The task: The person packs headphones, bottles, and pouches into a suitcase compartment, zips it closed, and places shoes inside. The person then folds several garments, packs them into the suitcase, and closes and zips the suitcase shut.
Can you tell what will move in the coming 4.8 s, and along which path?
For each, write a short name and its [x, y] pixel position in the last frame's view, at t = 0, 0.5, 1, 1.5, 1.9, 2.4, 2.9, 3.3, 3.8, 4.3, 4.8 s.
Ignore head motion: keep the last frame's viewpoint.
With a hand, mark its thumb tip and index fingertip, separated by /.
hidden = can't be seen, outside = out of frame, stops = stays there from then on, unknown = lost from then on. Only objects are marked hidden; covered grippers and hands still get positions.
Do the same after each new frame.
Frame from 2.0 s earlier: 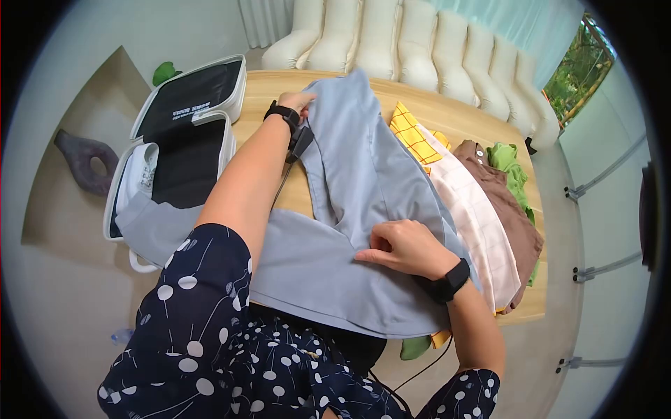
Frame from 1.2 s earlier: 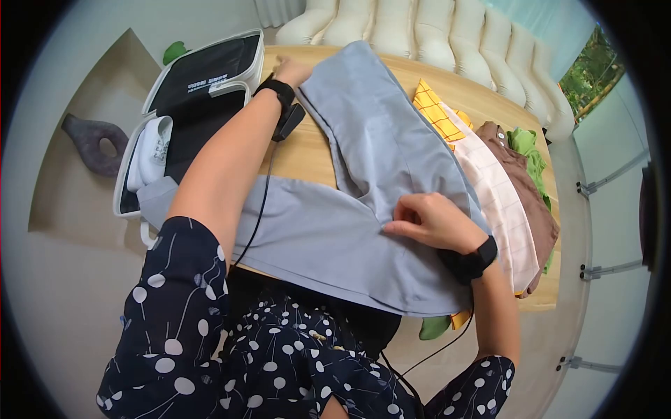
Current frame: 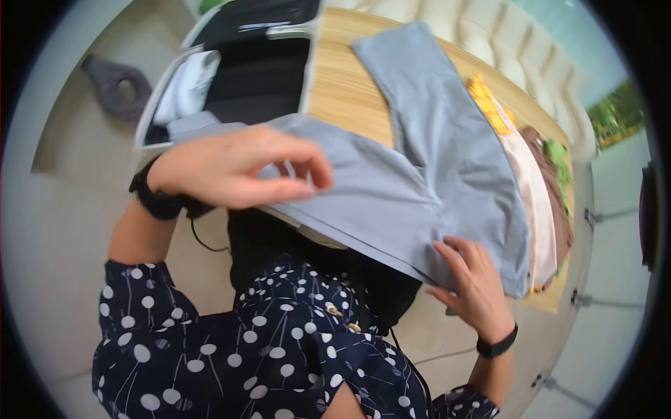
light blue-grey trousers: [432, 194] [416, 178] [418, 199] [422, 203] [414, 203] [387, 202] [396, 219] [429, 225] [440, 193] [444, 179] [475, 184]
left hand: [301, 191]/[321, 183] [167, 179]/[187, 193] [175, 145]/[184, 131] [176, 133]/[184, 123] [171, 108]/[173, 101] [149, 173]/[154, 157] [113, 131]/[109, 118] [72, 49]/[77, 27] unknown
right hand: [438, 288]/[442, 245] [436, 286]/[432, 242] [463, 283]/[458, 248] [442, 279]/[437, 261] [446, 280]/[436, 258] [453, 280]/[438, 257] [444, 286]/[441, 266] [489, 287]/[489, 279] unknown

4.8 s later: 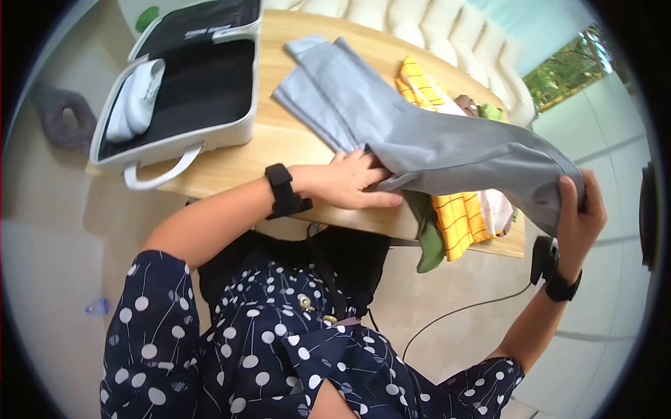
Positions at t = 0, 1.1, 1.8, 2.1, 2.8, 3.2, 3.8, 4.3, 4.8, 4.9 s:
light blue-grey trousers: [419, 141] hidden hidden [468, 22] [355, 194] [322, 167] [336, 142] [338, 144] [337, 127] [334, 127]

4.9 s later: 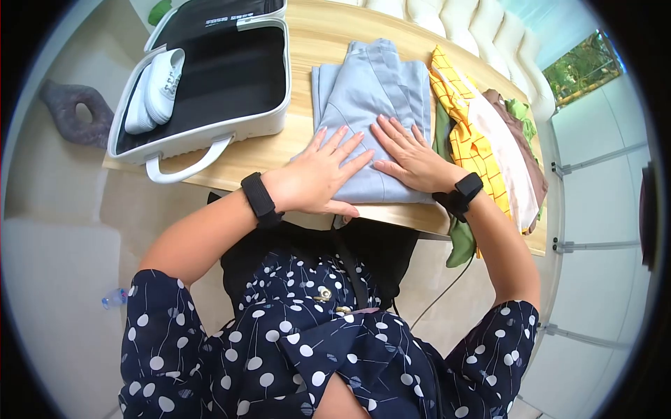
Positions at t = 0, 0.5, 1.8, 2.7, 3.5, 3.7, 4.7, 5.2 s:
light blue-grey trousers: [370, 118] [370, 122] [374, 132] [369, 118] [359, 117] [361, 117] [424, 133] [318, 124]
left hand: [356, 213]/[367, 150] [327, 205]/[357, 167] [350, 120]/[364, 130] [330, 122]/[335, 128] [333, 157]/[354, 119] [330, 147]/[350, 114] [410, 102]/[416, 88] [322, 85]/[364, 72]

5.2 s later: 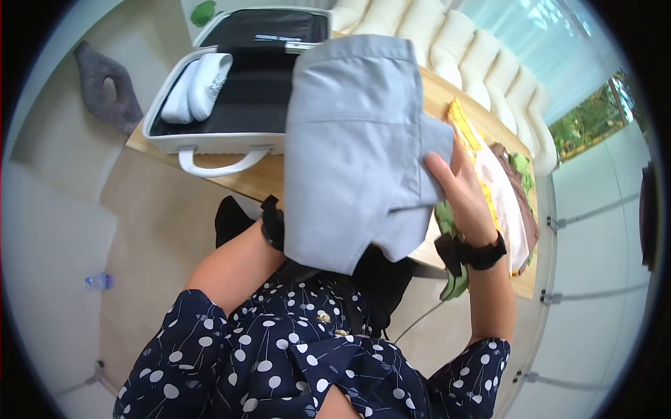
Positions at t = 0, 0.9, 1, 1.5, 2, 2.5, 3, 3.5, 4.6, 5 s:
light blue-grey trousers: [356, 152] [270, 86] [270, 93] [266, 95] [269, 92] [271, 93] [273, 97] [270, 96] [283, 96] [283, 96]
yellow checked garment with white lining: [495, 189] [495, 189] [495, 189] [495, 189] [495, 189] [495, 189] [495, 189] [495, 189] [501, 210] [495, 202]
left hand: [375, 119]/[400, 115] [249, 63]/[245, 59] [248, 76]/[242, 70] [246, 101]/[239, 75] [235, 145]/[267, 82] [249, 141]/[279, 84] [263, 131]/[291, 81] [234, 153]/[271, 95] [445, 120]/[443, 120] [426, 117]/[429, 120]
right hand: [427, 156]/[432, 132] [301, 69]/[305, 75] [301, 74]/[306, 81] [300, 98]/[309, 68] [270, 135]/[276, 118] [271, 137]/[268, 132] [270, 120]/[274, 123] [269, 119]/[282, 126] [444, 140]/[466, 131] [448, 140]/[454, 141]

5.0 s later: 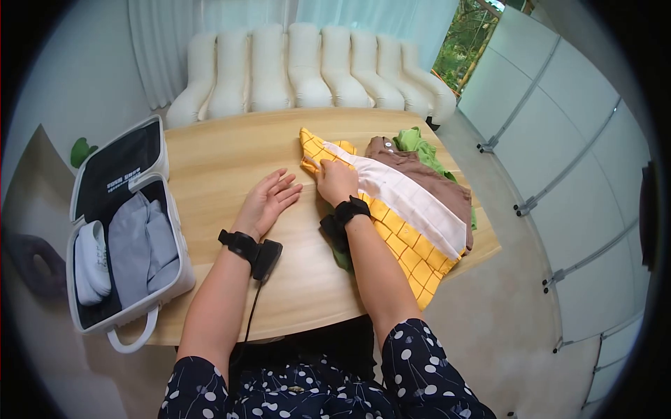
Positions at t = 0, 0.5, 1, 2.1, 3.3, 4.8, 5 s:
yellow checked garment with white lining: [393, 209] [355, 217] [352, 219] [354, 229] [354, 230] [334, 239] [256, 262]
left hand: [274, 174]/[284, 171] [268, 173]/[284, 176] [247, 167]/[273, 162] [264, 178]/[276, 178] [263, 176]/[276, 175] [242, 158]/[250, 151] [222, 136]/[232, 131]
right hand: [317, 174]/[324, 169] [267, 200]/[268, 196] [272, 189]/[282, 170] [267, 193]/[264, 195] [267, 193]/[270, 196] [294, 154]/[279, 154] [287, 137]/[274, 136]

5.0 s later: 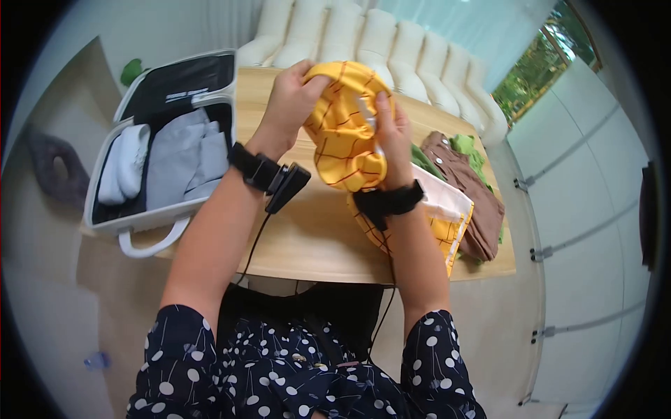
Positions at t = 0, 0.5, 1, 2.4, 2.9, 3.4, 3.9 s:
yellow checked garment with white lining: [362, 168] [365, 161] [424, 71] [458, 126] [465, 136] [461, 158] [464, 153]
left hand: [326, 73]/[334, 73] [379, 24]/[364, 25] outside [324, 194]/[348, 176] [352, 236]/[353, 221] [334, 208]/[342, 207] [306, 201]/[308, 199]
right hand: [379, 96]/[365, 92] [399, 17]/[389, 41] unknown

